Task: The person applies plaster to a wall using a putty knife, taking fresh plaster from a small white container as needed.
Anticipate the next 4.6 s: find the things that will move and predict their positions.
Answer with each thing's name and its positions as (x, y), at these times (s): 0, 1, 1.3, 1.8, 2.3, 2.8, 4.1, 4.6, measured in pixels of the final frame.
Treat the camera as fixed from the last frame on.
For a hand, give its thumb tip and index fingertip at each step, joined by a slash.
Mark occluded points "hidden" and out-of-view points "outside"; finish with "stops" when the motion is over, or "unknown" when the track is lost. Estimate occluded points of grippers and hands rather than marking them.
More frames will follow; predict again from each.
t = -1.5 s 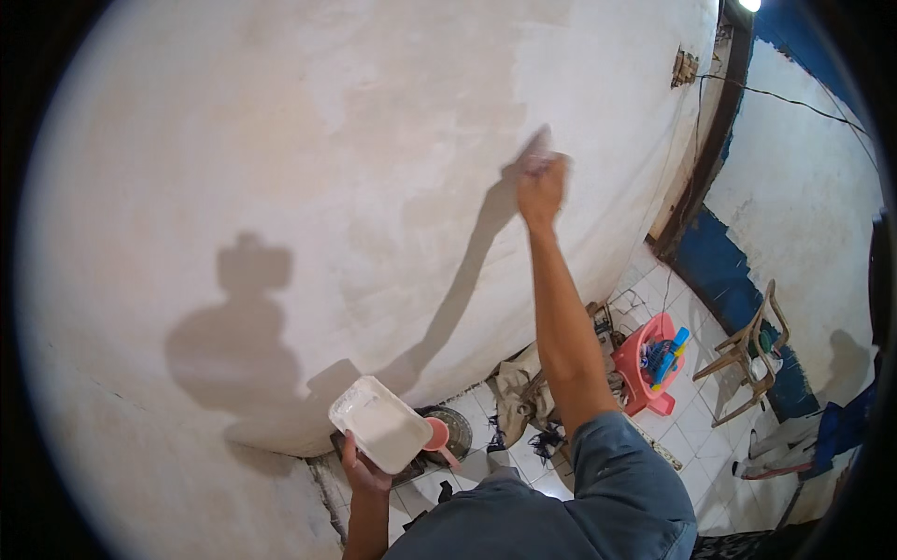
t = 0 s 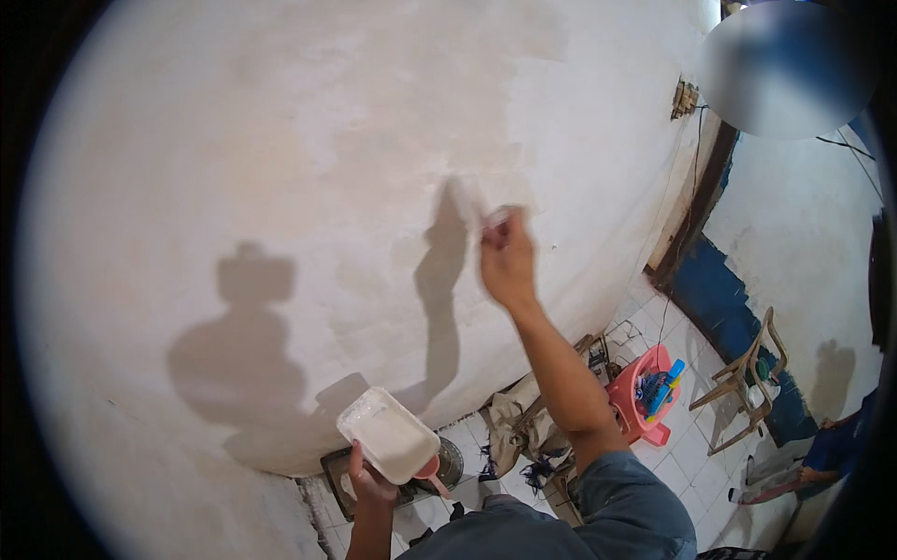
small white plaster container: (388, 435) (395, 427) (392, 429) (388, 431) (385, 432) (387, 436) (364, 449) (368, 453)
red plastic putty knife: (484, 213) (527, 102) (525, 68) (454, 228) (455, 113) (438, 309) (359, 424) (359, 429)
left hand: (353, 442)/(369, 424) (361, 434)/(376, 418) (358, 438)/(374, 420) (353, 443)/(367, 423) (352, 442)/(367, 422) (355, 446)/(371, 428) (338, 449)/(352, 435) (345, 449)/(357, 438)
right hand: (488, 231)/(494, 222) (526, 111)/(531, 101) (527, 88)/(532, 77) (469, 249)/(463, 242) (463, 144)/(466, 135) (455, 321)/(449, 309) (375, 425)/(375, 407) (371, 427)/(374, 410)

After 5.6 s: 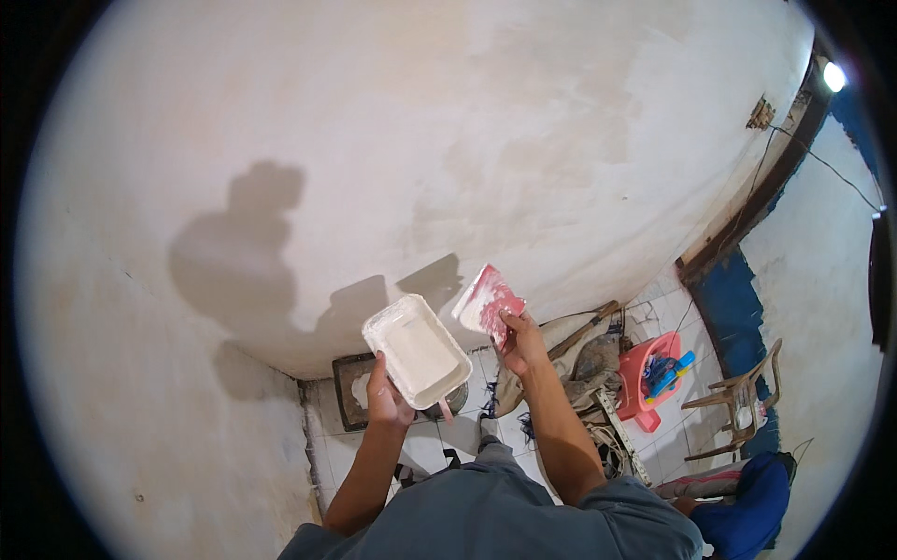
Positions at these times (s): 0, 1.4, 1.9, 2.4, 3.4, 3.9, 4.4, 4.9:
small white plaster container: (416, 351) (423, 352) (432, 352) (430, 354) (407, 363) (382, 371) (359, 386) (365, 387)
red plastic putty knife: (489, 304) (563, 233) (584, 220) (574, 249) (514, 266) (543, 286) (414, 292) (599, 272)
left hand: (379, 353)/(401, 339) (386, 357)/(400, 341) (397, 356)/(408, 339) (396, 358)/(407, 342) (372, 370)/(385, 350) (346, 380)/(360, 361) (323, 394)/(337, 375) (331, 396)/(344, 378)
right hand: (503, 313)/(501, 305) (568, 238)/(570, 230) (584, 216)/(587, 215) (580, 243)/(582, 245) (504, 268)/(514, 266) (545, 300)/(544, 294) (413, 313)/(417, 294) (586, 281)/(588, 273)

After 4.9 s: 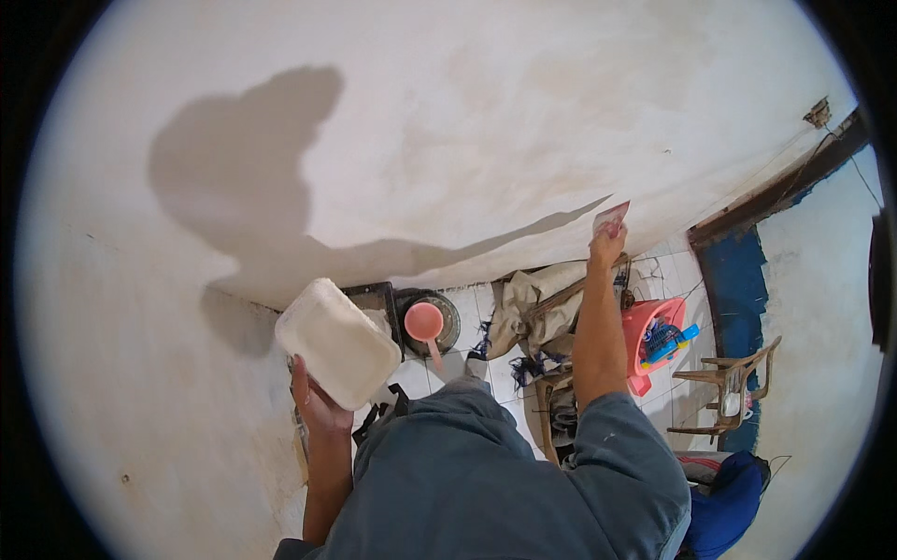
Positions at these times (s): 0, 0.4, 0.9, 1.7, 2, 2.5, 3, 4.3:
small white plaster container: (336, 344) (318, 354) (310, 366) (313, 373) (313, 372) (320, 368) (329, 356) (345, 342)
red plastic putty knife: (611, 218) (392, 242) (459, 190) (572, 199) (399, 223) (513, 229) (457, 264) (395, 243)
left hand: (297, 358)/(312, 332) (279, 370)/(295, 344) (273, 383)/(287, 357) (277, 389)/(289, 363) (276, 389)/(289, 362) (282, 383)/(296, 356) (290, 371)/(306, 345) (305, 355)/(325, 331)
right hand: (596, 227)/(599, 218) (392, 264)/(397, 241) (433, 202)/(465, 198) (569, 215)/(572, 214) (396, 244)/(401, 228) (505, 246)/(516, 236) (464, 275)/(464, 263) (413, 246)/(421, 223)

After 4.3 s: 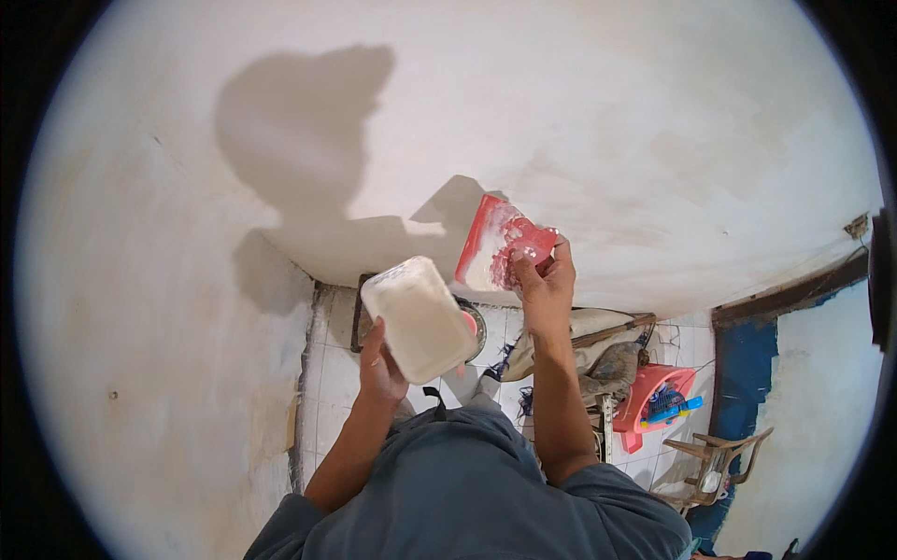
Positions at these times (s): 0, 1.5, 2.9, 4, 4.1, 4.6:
small white plaster container: (418, 319) (410, 317) (420, 315) (500, 313) (504, 313) (525, 319)
red plastic putty knife: (503, 245) (421, 286) (415, 291) (525, 292) (525, 293) (562, 304)
left hand: (377, 320)/(398, 303) (373, 321)/(391, 303) (385, 311)/(406, 295) (473, 300)/(497, 291) (478, 301)/(500, 292) (501, 304)/(523, 300)
right hand: (519, 253)/(531, 235) (433, 286)/(442, 246) (433, 293)/(444, 251) (538, 303)/(557, 273) (536, 305)/(555, 275) (562, 316)/(585, 288)

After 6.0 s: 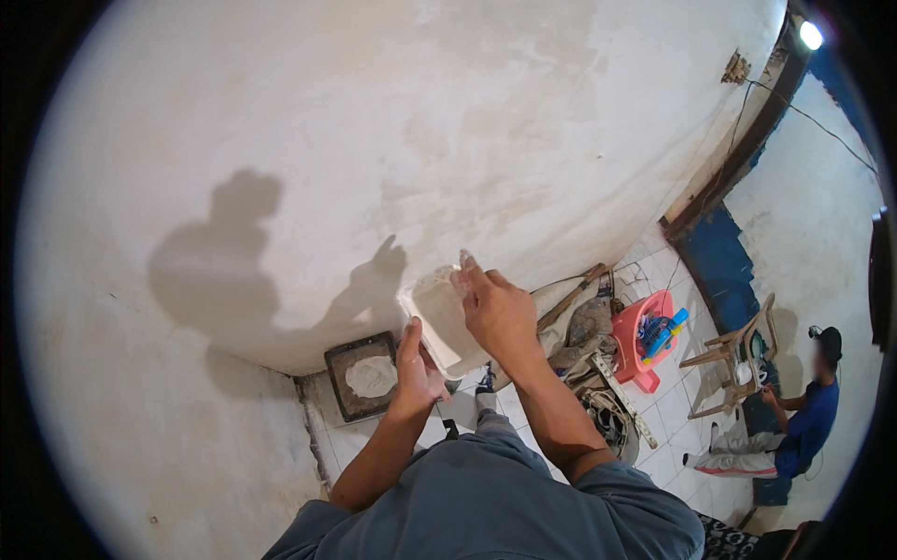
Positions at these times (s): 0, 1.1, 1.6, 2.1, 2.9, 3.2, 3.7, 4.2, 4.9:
small white plaster container: (444, 322) (436, 322) (437, 315) (442, 316) (435, 318) (435, 319) (416, 331) (379, 360) (372, 363)
red plastic putty knife: (464, 277) (433, 298) (419, 302) (422, 302) (479, 293) (484, 292) (507, 243) (489, 250) (489, 265)
left hand: (415, 322)/(433, 308) (408, 321)/(428, 305) (409, 321)/(424, 304) (412, 322)/(426, 308) (396, 318)/(418, 305) (394, 321)/(417, 307) (376, 335)/(398, 318) (345, 369)/(360, 350) (338, 374)/(352, 355)
right hand: (474, 294)/(469, 258) (441, 306)/(440, 275) (423, 306)/(426, 277) (429, 314)/(431, 279) (497, 283)/(508, 268) (502, 284)/(511, 272) (522, 251)/(521, 247) (500, 260)/(499, 252) (500, 269)/(497, 262)

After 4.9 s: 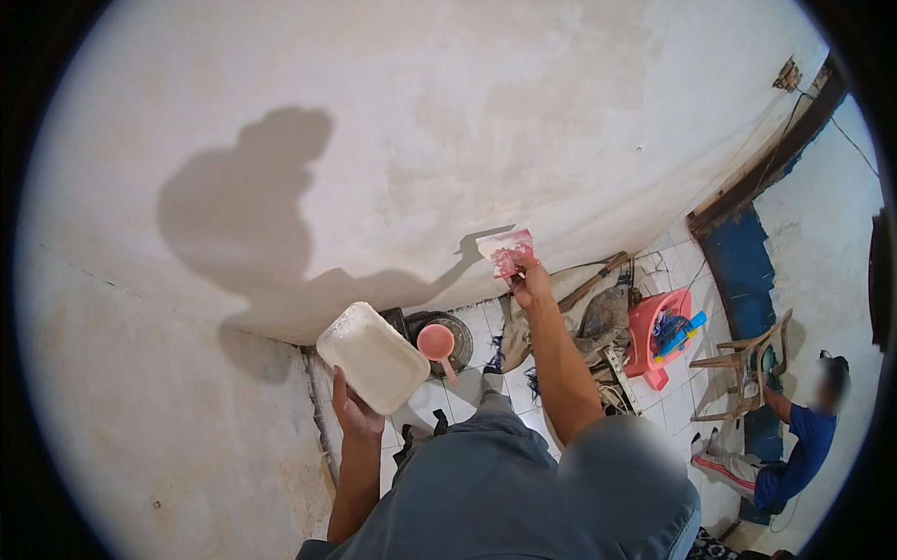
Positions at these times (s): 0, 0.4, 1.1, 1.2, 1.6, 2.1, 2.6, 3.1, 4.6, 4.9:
small white plaster container: (371, 358) (369, 362) (366, 368) (366, 366) (365, 365) (379, 358) (383, 359) (386, 361) (432, 334) (438, 337)
red plastic putty knife: (506, 252) (495, 250) (457, 221) (465, 245) (452, 233) (510, 253) (480, 234) (459, 230) (594, 203) (600, 148)
right hand: (518, 258)/(515, 249) (506, 256)/(503, 250) (470, 229)/(467, 221) (476, 256)/(473, 248) (459, 231)/(459, 222) (513, 256)/(509, 252) (492, 247)/(490, 238) (453, 233)/(472, 222) (602, 218)/(592, 217) (600, 155)/(602, 156)

